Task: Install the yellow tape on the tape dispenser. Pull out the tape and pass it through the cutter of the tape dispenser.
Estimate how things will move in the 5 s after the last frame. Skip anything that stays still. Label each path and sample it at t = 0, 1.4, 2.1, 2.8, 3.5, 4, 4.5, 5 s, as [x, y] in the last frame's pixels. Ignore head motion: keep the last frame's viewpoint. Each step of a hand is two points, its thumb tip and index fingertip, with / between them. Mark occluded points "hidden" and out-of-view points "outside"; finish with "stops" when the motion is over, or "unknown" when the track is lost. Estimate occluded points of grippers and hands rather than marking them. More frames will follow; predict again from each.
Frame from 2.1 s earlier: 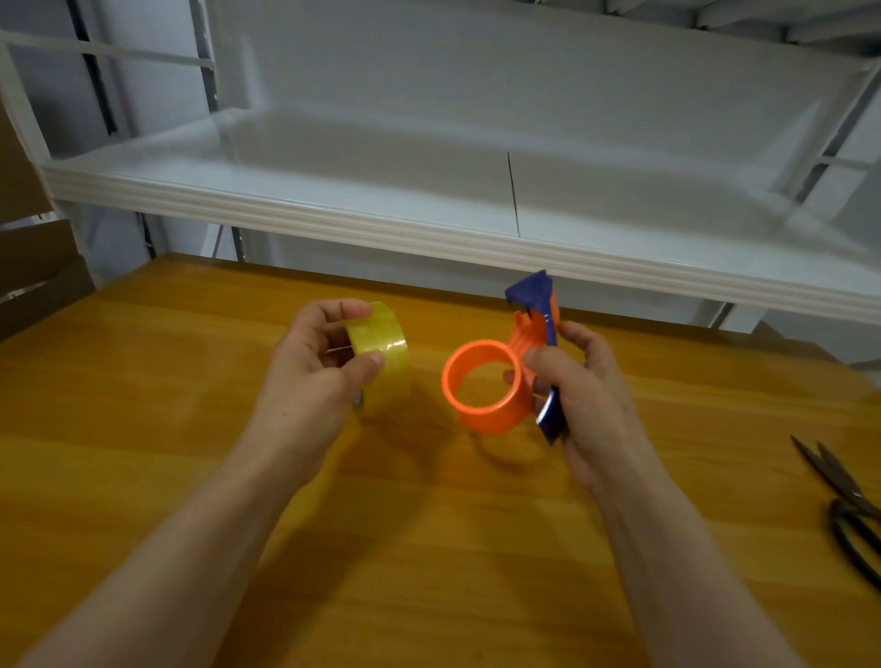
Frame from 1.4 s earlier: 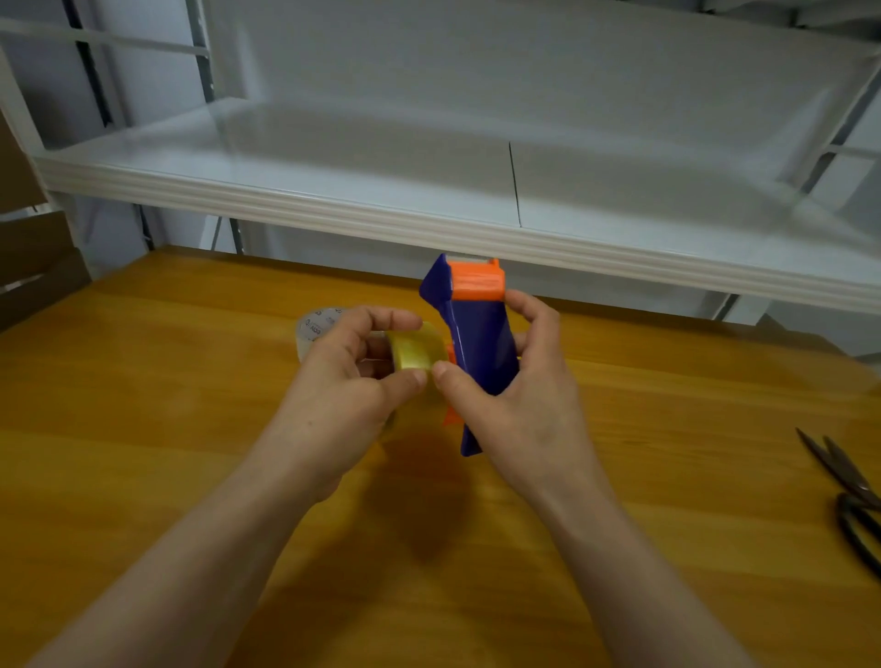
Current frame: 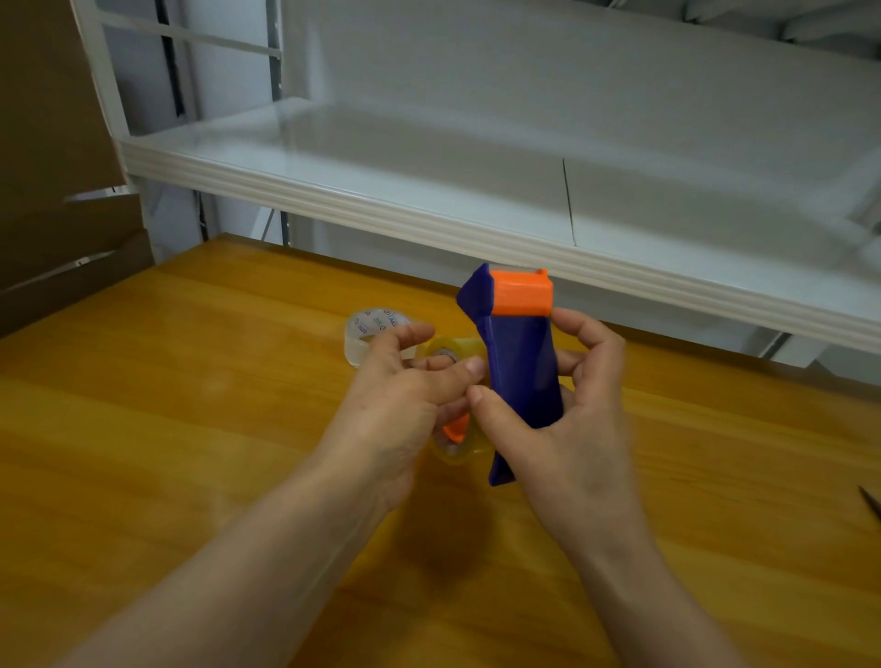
yellow tape roll: [457, 399] [467, 320] [523, 344] [547, 394] [540, 390] [542, 393] [544, 396] [541, 384]
orange and blue tape dispenser: [512, 365] [528, 347] [520, 397] [540, 447] [535, 443] [533, 441] [538, 442] [534, 427]
left hand: [482, 362]/[439, 318] [484, 335]/[509, 347] [512, 471]/[517, 384] [530, 519]/[529, 432] [525, 507]/[528, 421] [519, 512]/[540, 427] [553, 523]/[535, 395] [550, 496]/[546, 419]
right hand: [462, 396]/[547, 313] [449, 412]/[550, 300] [595, 350]/[593, 303] [567, 362]/[567, 369] [566, 361]/[565, 367] [582, 359]/[573, 373] [556, 378]/[571, 377] [568, 361]/[580, 372]

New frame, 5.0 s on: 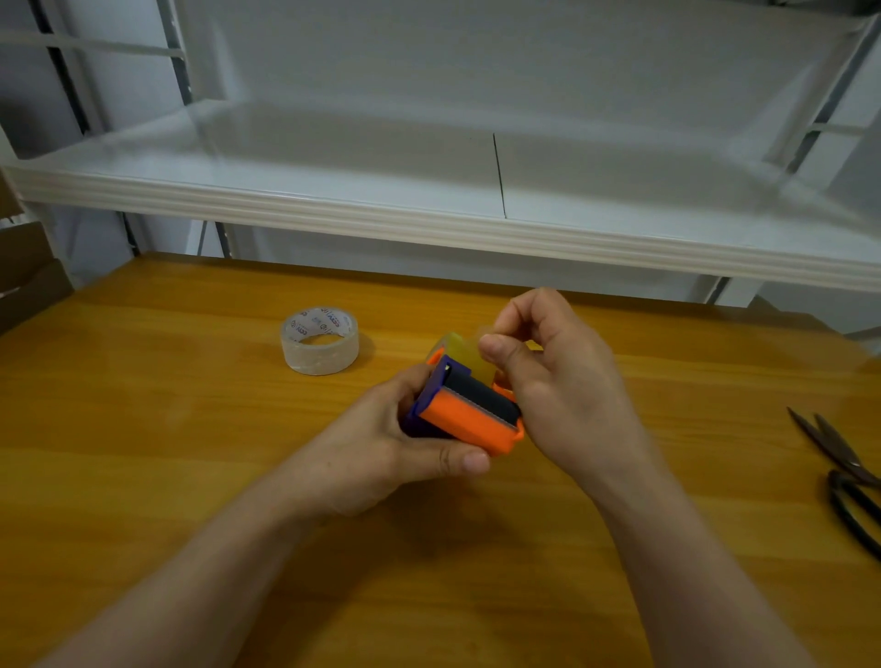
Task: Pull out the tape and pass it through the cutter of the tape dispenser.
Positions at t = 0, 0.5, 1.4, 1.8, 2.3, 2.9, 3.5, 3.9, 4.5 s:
yellow tape roll: [461, 358] [463, 356] [450, 358] [451, 352] [449, 348] [433, 347] [430, 346] [435, 347] [439, 350]
orange and blue tape dispenser: [461, 401] [459, 403] [453, 410] [450, 409] [445, 397] [448, 400] [445, 398] [441, 395] [452, 408]
left hand: [478, 465]/[476, 392] [469, 472]/[471, 401] [462, 479]/[469, 374] [463, 474]/[473, 378] [465, 461]/[464, 405] [473, 454]/[470, 367] [465, 459]/[441, 369] [452, 453]/[456, 396] [474, 464]/[455, 345]
right hand: [485, 331]/[495, 340] [489, 323]/[503, 326] [468, 345]/[470, 345] [487, 322]/[486, 324] [477, 330]/[476, 330] [468, 334]/[466, 337] [458, 345]/[454, 343] [473, 345]/[466, 343] [495, 328]/[488, 320]

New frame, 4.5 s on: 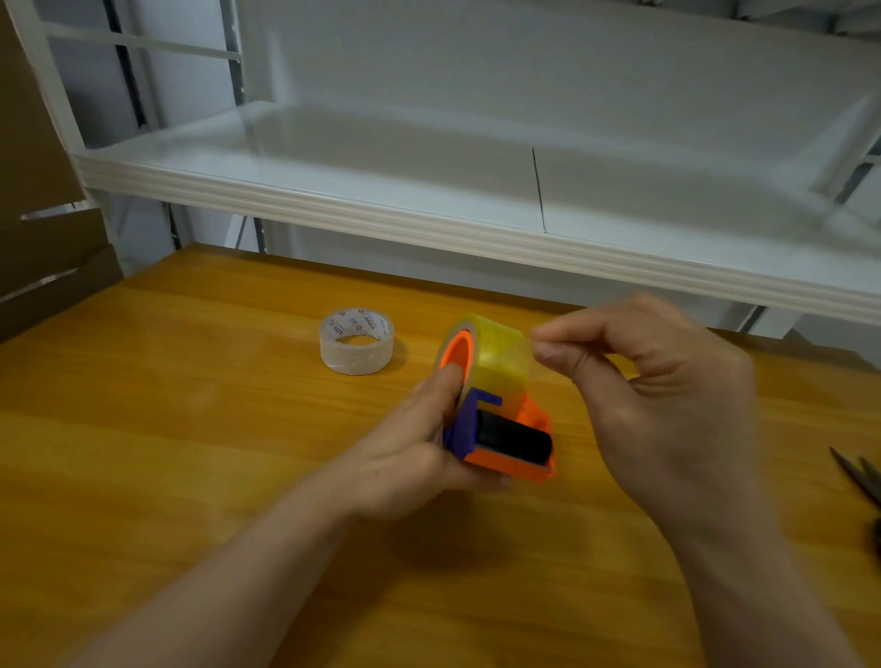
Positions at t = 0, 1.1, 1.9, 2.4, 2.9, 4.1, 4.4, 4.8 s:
yellow tape roll: [487, 361] [474, 356] [473, 355] [468, 350] [461, 352] [433, 328] [401, 310] [391, 307]
orange and blue tape dispenser: [493, 420] [475, 408] [477, 413] [478, 410] [470, 418] [449, 394] [432, 368] [426, 356]
left hand: [514, 478]/[498, 357] [495, 463]/[484, 373] [499, 469]/[486, 358] [515, 465]/[491, 353] [500, 462]/[463, 347] [483, 440]/[472, 327] [476, 408]/[436, 304] [478, 385]/[429, 297]
right hand: [549, 344]/[544, 335] [529, 414]/[506, 409] [538, 421]/[510, 415] [528, 400]/[501, 409] [506, 402]/[481, 404] [480, 381]/[467, 375] [445, 336]/[432, 336] [438, 311]/[428, 313]

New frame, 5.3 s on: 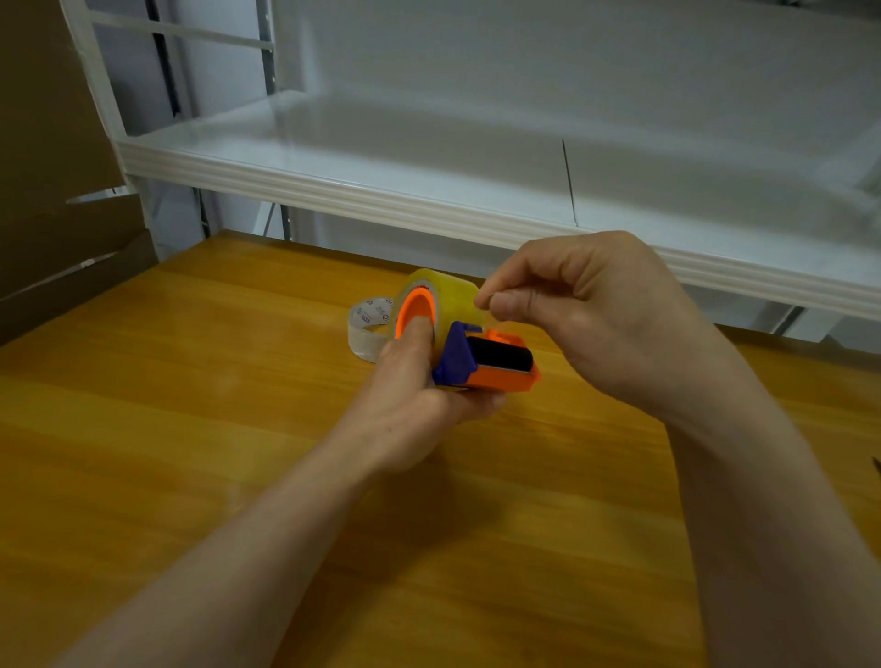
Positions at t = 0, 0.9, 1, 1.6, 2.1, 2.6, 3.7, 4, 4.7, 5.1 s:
yellow tape roll: [440, 306] [423, 310] [416, 310] [420, 309] [421, 303] [423, 300] [387, 285] [377, 272] [365, 305] [361, 298]
orange and blue tape dispenser: [471, 351] [457, 356] [451, 352] [452, 347] [456, 340] [453, 338] [417, 316] [404, 306] [401, 320] [407, 319]
left hand: [515, 394]/[477, 315] [499, 395]/[451, 343] [497, 391]/[444, 337] [498, 388]/[455, 335] [499, 381]/[458, 332] [497, 376]/[460, 329] [467, 350]/[449, 320] [460, 333]/[451, 301] [444, 332]/[453, 328] [456, 337]/[452, 326]
right hand: [491, 293]/[478, 301] [467, 304]/[456, 315] [459, 304]/[448, 316] [459, 308]/[445, 314] [482, 303]/[458, 292] [491, 295]/[466, 277] [454, 292]/[442, 285] [451, 279]/[439, 270] [427, 311]/[416, 261] [446, 289]/[443, 270]

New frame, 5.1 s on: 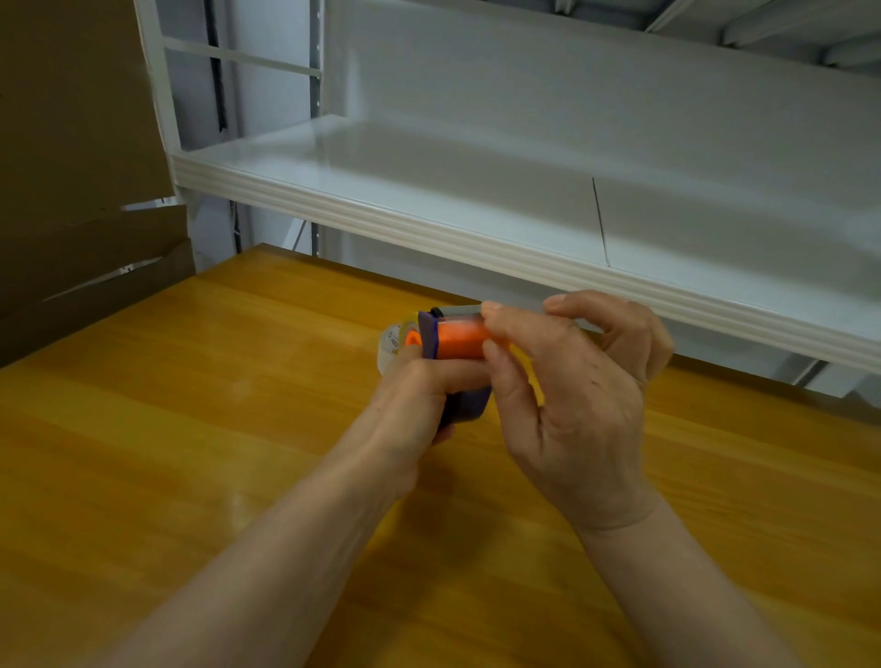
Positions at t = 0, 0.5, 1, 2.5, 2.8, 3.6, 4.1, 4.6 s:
yellow tape roll: [409, 331] [417, 320] [429, 302] [535, 338] [531, 335] hidden hidden hidden
orange and blue tape dispenser: [452, 354] [453, 341] [464, 334] [529, 386] [522, 380] [545, 404] [560, 432] [559, 431]
left hand: [501, 376]/[494, 363] [508, 364]/[493, 326] [513, 362]/[490, 308] [572, 433]/[577, 407] [566, 419]/[574, 387] [471, 418]/[479, 389] [419, 404]/[432, 369] [431, 404]/[446, 380]
right hand: [498, 331]/[495, 312] [500, 323]/[509, 303] [509, 322]/[525, 299] [530, 438]/[545, 382] [529, 432]/[549, 384] [547, 441]/[573, 402] [549, 442]/[571, 414] [543, 438]/[580, 407]

